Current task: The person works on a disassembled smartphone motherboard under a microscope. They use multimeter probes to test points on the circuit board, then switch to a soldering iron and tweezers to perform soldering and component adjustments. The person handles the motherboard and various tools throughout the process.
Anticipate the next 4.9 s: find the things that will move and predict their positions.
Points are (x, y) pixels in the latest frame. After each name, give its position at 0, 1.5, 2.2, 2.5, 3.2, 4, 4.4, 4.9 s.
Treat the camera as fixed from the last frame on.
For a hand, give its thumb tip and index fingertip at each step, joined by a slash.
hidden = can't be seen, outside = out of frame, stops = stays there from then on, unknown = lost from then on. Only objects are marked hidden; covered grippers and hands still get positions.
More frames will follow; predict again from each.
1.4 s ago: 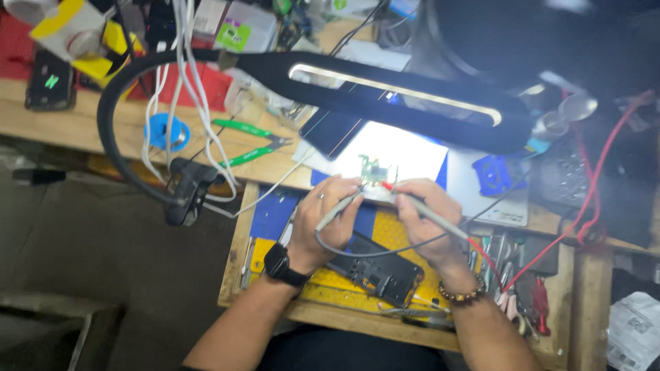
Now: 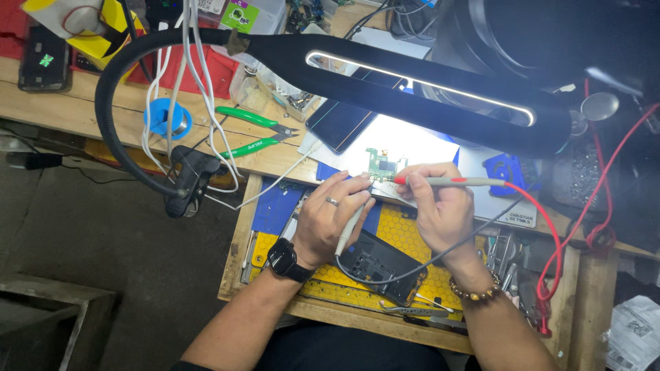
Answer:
grey multimeter probe with red tip and lead: (445, 181) (457, 151) (443, 160) (438, 160) (438, 163) (429, 166) (425, 165) (430, 163)
grey multimeter probe with black lead: (351, 224) (389, 230) (372, 236) (365, 230) (362, 229) (363, 239) (362, 240) (364, 232)
left hand: (371, 200)/(366, 194) (386, 208)/(391, 200) (375, 211)/(380, 198) (370, 203)/(376, 193) (376, 202)/(372, 194) (377, 209)/(378, 198) (375, 210)/(377, 199) (368, 205)/(372, 194)
right hand: (416, 175)/(413, 175) (442, 148)/(436, 157) (419, 160)/(419, 161) (406, 157)/(407, 164) (406, 158)/(407, 166) (403, 164)/(397, 170) stops

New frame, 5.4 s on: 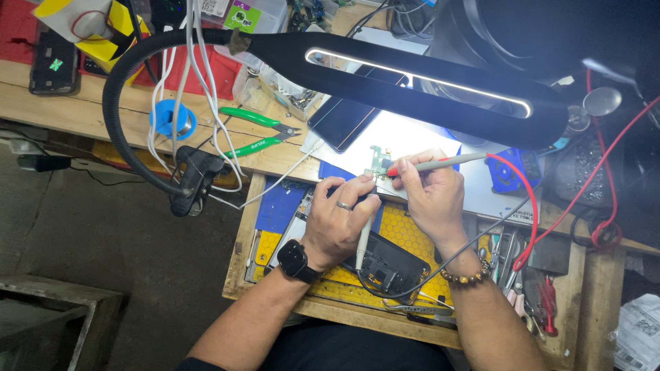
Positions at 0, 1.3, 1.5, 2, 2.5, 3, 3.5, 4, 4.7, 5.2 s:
grey multimeter probe with black lead: (365, 234) (365, 236) (365, 236) (365, 236) (350, 227) (348, 225) (352, 227) (353, 230) (352, 224) (352, 224)

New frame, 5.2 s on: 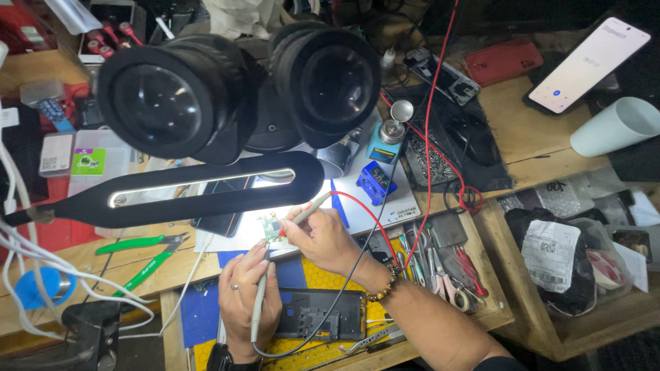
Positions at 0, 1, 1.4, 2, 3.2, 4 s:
grey multimeter probe with red tip and lead: (306, 212) (305, 206) (305, 206) (311, 209) (530, 293) hidden
grey multimeter probe with black lead: (259, 299) (256, 293) (258, 293) (257, 287) (528, 298) hidden
left hand: (272, 264)/(263, 265) (261, 259)/(252, 261) (264, 261)/(254, 261) (264, 263)/(256, 263) (422, 354)/(417, 314) (204, 367)/(195, 366)
right hand: (286, 223)/(286, 224) (280, 215)/(283, 220) (280, 216)/(285, 220) (285, 217)/(289, 218) (496, 313)/(484, 310) (345, 285)/(337, 286)

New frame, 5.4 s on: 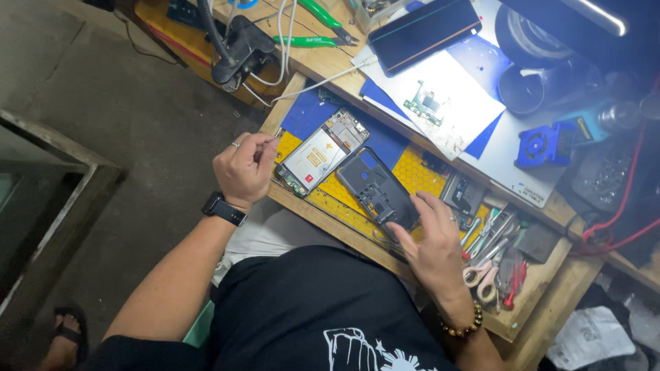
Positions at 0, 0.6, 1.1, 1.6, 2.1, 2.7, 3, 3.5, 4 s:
blue-teal circuit board: (326, 97) (326, 97) (326, 97) (326, 97) (326, 97) (326, 97) (338, 101) (326, 121) (335, 139)
left hand: (275, 140)/(271, 142) (293, 156)/(289, 149) (330, 178)/(315, 138) (330, 203)/(310, 205) (323, 198)/(314, 195) (320, 104)/(324, 93) (319, 111)/(318, 111) (317, 128)/(315, 122) (317, 129)/(321, 126)
right hand: (392, 225)/(415, 196) (447, 250)/(458, 244) (426, 260)/(436, 259) (393, 276)/(417, 270) (406, 246)/(411, 238) (397, 205)/(404, 198) (404, 224)/(410, 217) (392, 226)/(396, 222) (363, 199)/(369, 178)

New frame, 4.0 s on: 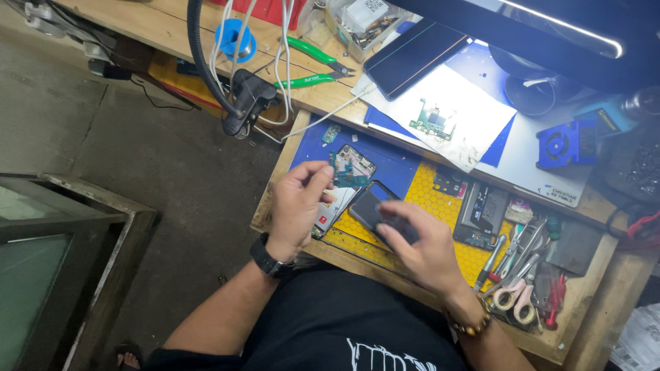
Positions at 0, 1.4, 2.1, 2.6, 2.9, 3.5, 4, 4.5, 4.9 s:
green phone motherboard: (433, 122) (438, 127) (353, 170) hidden hidden hidden hidden hidden hidden
blue-teal circuit board: (348, 175) (326, 169) (321, 167) (422, 134) (456, 123) hidden hidden hidden hidden
left hand: (329, 168)/(333, 163) (316, 178)/(313, 160) (310, 170)/(310, 159) (407, 130)/(411, 119) (447, 113)/(454, 104) (444, 116)/(443, 100) (443, 112)/(451, 94) (438, 113)/(441, 104) (458, 147)/(454, 130)
right hand: (384, 227)/(387, 205) (447, 146)/(468, 115) (367, 193)/(375, 169) (431, 176)/(441, 165) (468, 153)/(483, 140) (468, 133)/(491, 116) (465, 138)/(488, 124) (468, 155)/(478, 145) (622, 167)/(633, 157)

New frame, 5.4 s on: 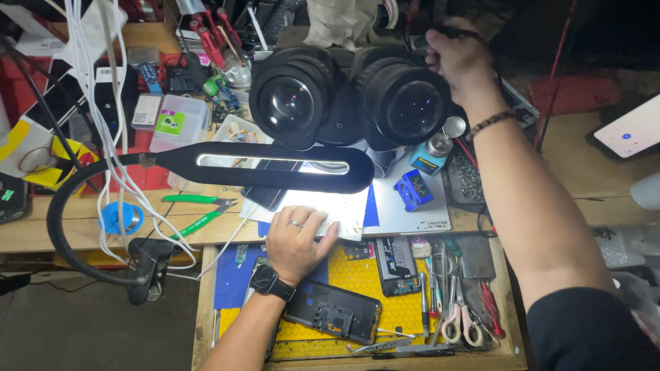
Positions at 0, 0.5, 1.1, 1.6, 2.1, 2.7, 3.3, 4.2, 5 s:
green-handled soldering iron: (459, 34) (551, 61) (426, 254) (395, 238) (400, 243) (435, 233) (428, 236) (472, 228) (491, 207)
left hand: (335, 223)/(324, 218) (331, 219)/(322, 216) (312, 227)/(312, 216) (223, 293)/(223, 280) (246, 296)/(244, 294) (368, 325)/(367, 322) (353, 325)/(350, 327) (419, 314)/(416, 309) (431, 276)/(418, 267)
right hand: (430, 39)/(435, 42) (549, 77)/(543, 61) (402, 247)/(402, 232) (372, 232)/(372, 224) (374, 234)/(373, 224) (411, 235)/(409, 220) (407, 239)/(405, 226) (464, 229)/(455, 212) (499, 218)/(488, 214)

